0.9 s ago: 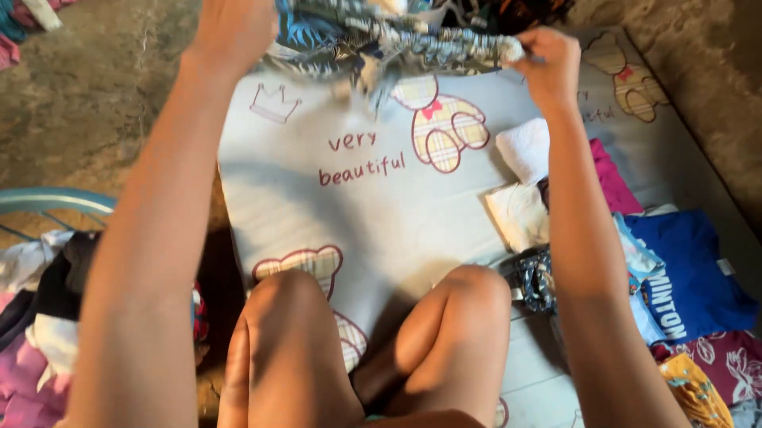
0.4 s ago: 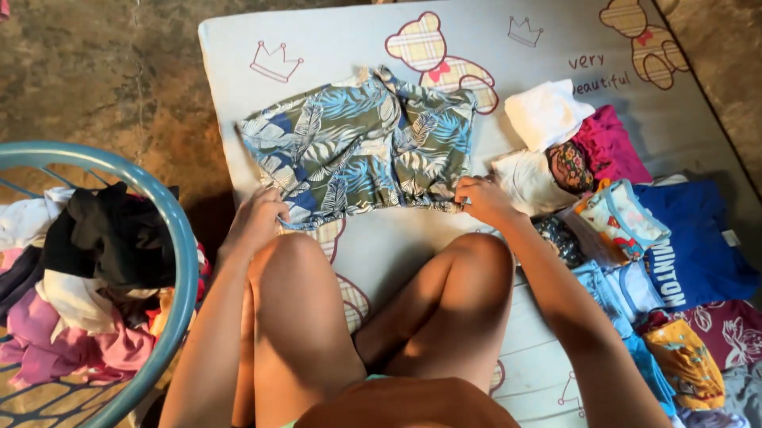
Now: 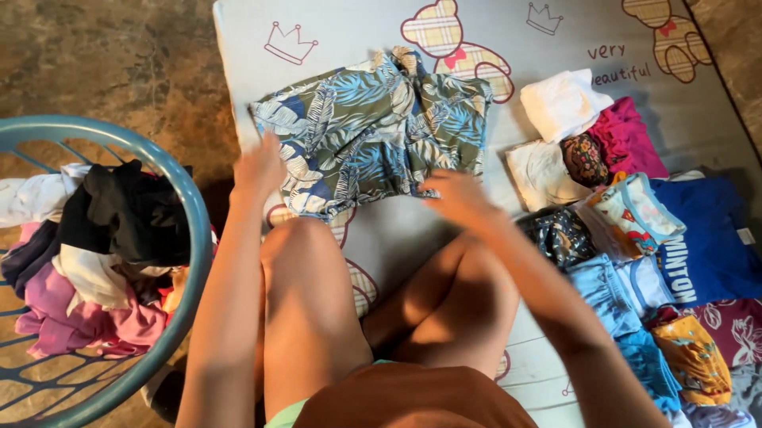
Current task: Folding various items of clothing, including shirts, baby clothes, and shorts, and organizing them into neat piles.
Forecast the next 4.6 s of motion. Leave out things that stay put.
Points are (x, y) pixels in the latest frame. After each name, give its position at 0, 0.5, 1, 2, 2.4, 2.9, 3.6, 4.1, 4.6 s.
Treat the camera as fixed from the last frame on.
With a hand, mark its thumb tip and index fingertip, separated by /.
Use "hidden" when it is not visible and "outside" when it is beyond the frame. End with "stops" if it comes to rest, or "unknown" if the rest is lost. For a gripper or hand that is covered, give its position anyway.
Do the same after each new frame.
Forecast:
green and blue leaf-print shorts: (371, 137) (390, 156) (388, 151) (433, 137) (440, 149) (436, 126) (426, 165) (422, 191) (417, 183)
left hand: (281, 166)/(279, 151) (265, 124)/(254, 118) (278, 124)/(269, 115) (427, 26)/outside (447, 101)/(444, 68) (418, 175)/(412, 151) (391, 233)/(391, 223) (412, 108)/(415, 91) (391, 97)/(386, 95)
right hand: (425, 207)/(422, 193) (294, 239)/(325, 225) (315, 223)/(315, 220) (420, 186)/(425, 187) (469, 202)/(494, 179) (460, 201)/(461, 178) (437, 246)/(435, 245) (441, 156)/(450, 139) (437, 141)/(460, 117)

